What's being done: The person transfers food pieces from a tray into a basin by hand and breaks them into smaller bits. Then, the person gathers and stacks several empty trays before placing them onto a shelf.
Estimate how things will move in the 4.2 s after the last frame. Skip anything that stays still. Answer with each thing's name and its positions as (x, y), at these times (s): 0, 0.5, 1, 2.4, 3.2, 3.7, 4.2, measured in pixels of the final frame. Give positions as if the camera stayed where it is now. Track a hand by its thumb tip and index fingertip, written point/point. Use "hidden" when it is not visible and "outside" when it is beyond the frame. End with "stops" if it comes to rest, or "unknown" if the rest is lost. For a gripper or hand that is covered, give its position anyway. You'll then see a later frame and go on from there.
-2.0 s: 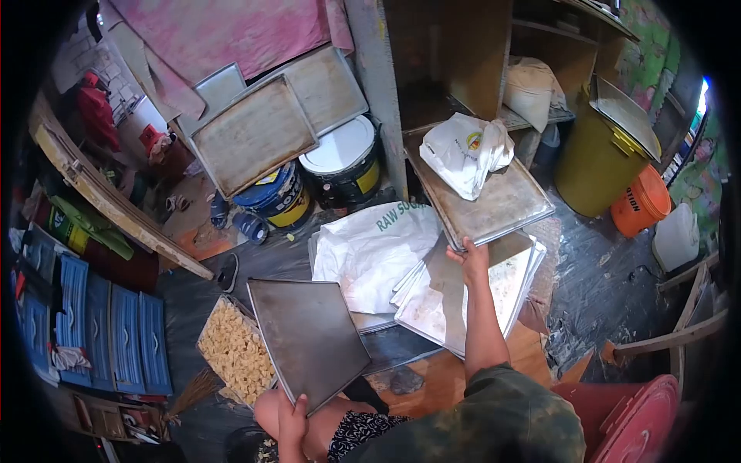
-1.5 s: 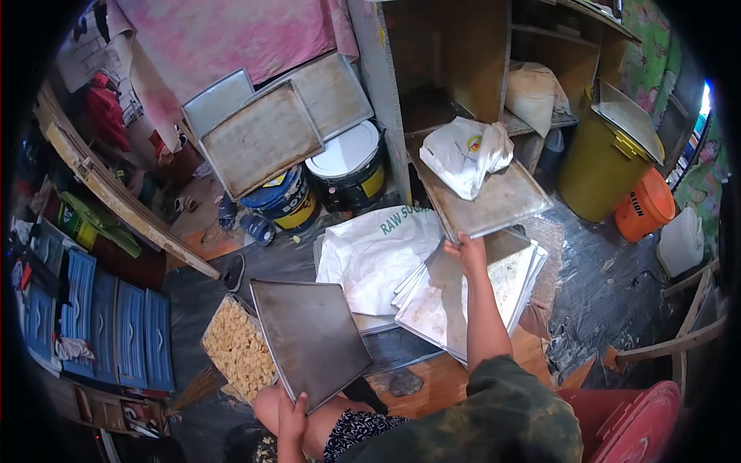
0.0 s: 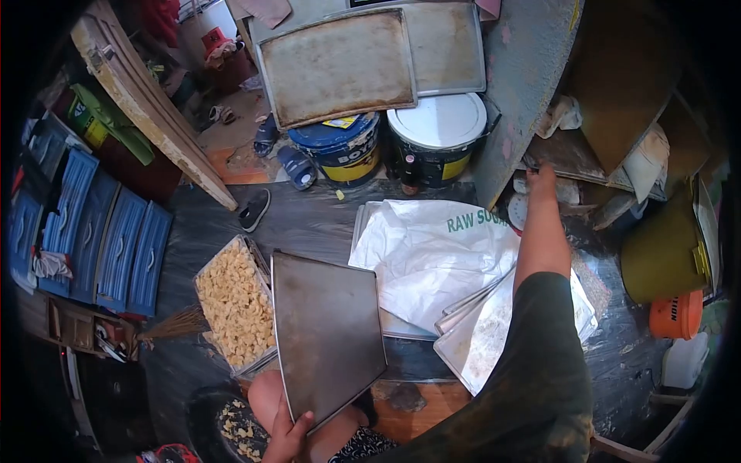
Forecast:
metal baking tray with yellow residue: (328, 333) (323, 343) (338, 368) (218, 425) (259, 423) (259, 415) (389, 413)
brown stained baking tray: (567, 154) (580, 220) (568, 305) (384, 322) (359, 309) (349, 314) (349, 314)
white plastic bag: (559, 116) (567, 165) (571, 274) (595, 289) stops
left hand: (313, 417)/(293, 386) (304, 414)/(290, 387) (315, 425)/(298, 396) outside/(194, 449) outside/(209, 454) outside/(216, 449) outside/(379, 448)
right hand: (539, 156)/(538, 157) (558, 261)/(560, 253) (557, 356)/(557, 345) (391, 360)/(392, 343) (349, 359)/(351, 360) (370, 368)/(369, 368) (412, 435)/(392, 411)

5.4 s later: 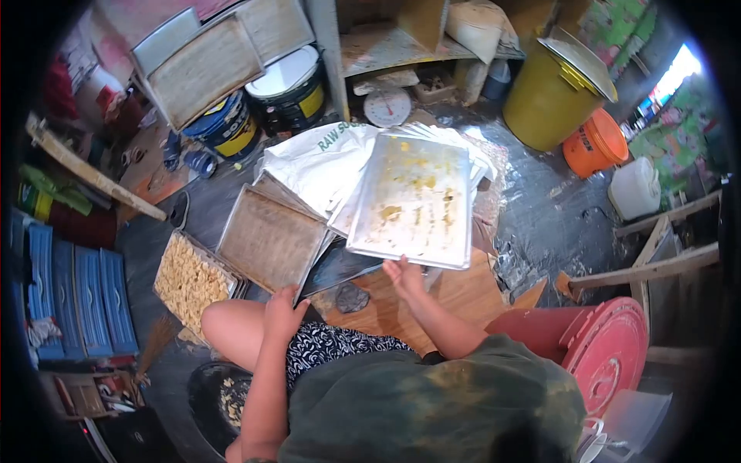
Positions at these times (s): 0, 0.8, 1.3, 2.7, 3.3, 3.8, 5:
metal baking tray with yellow residue: (413, 199) (389, 203) (387, 205) (445, 287) (337, 280) (345, 266) (410, 172)
stack of silver baking trays: (472, 174) (460, 176) (460, 180) (449, 307) (343, 293) (353, 277) (415, 175)
left hand: (306, 302)/(294, 287) (350, 266)/(341, 268) (317, 228)/(300, 224) (293, 324)/(302, 312) (271, 354)/(268, 342) (282, 328)/(293, 323) (362, 224)/(361, 216)
right hand: (405, 253)/(402, 249) (431, 233)/(443, 235) (435, 233)/(436, 236) (499, 348)/(500, 313) (419, 298)/(409, 276) (437, 295)/(418, 254) (459, 240)/(453, 222)

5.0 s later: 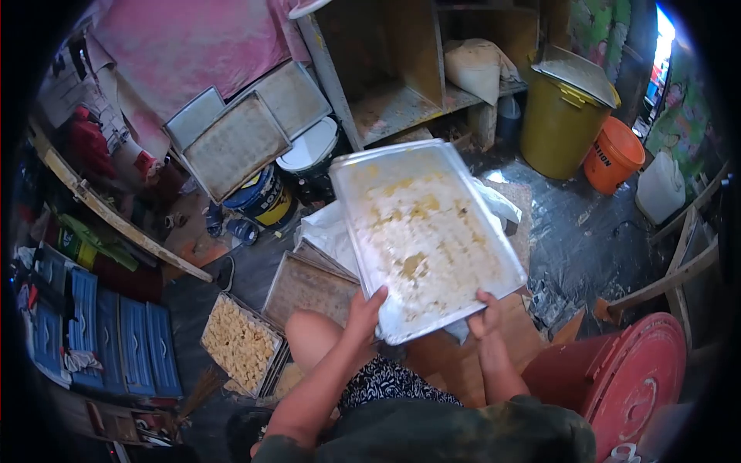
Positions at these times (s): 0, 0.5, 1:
metal baking tray with yellow residue: (425, 237) (422, 145) (407, 129)
stack of silver baking trays: (427, 241) (426, 148) (413, 134)
left hand: (384, 289)/(385, 281) (206, 371)/(217, 359) (191, 432)/(201, 420)
right hand: (475, 294)/(472, 276) (456, 181)/(460, 180) (450, 150)/(457, 159)

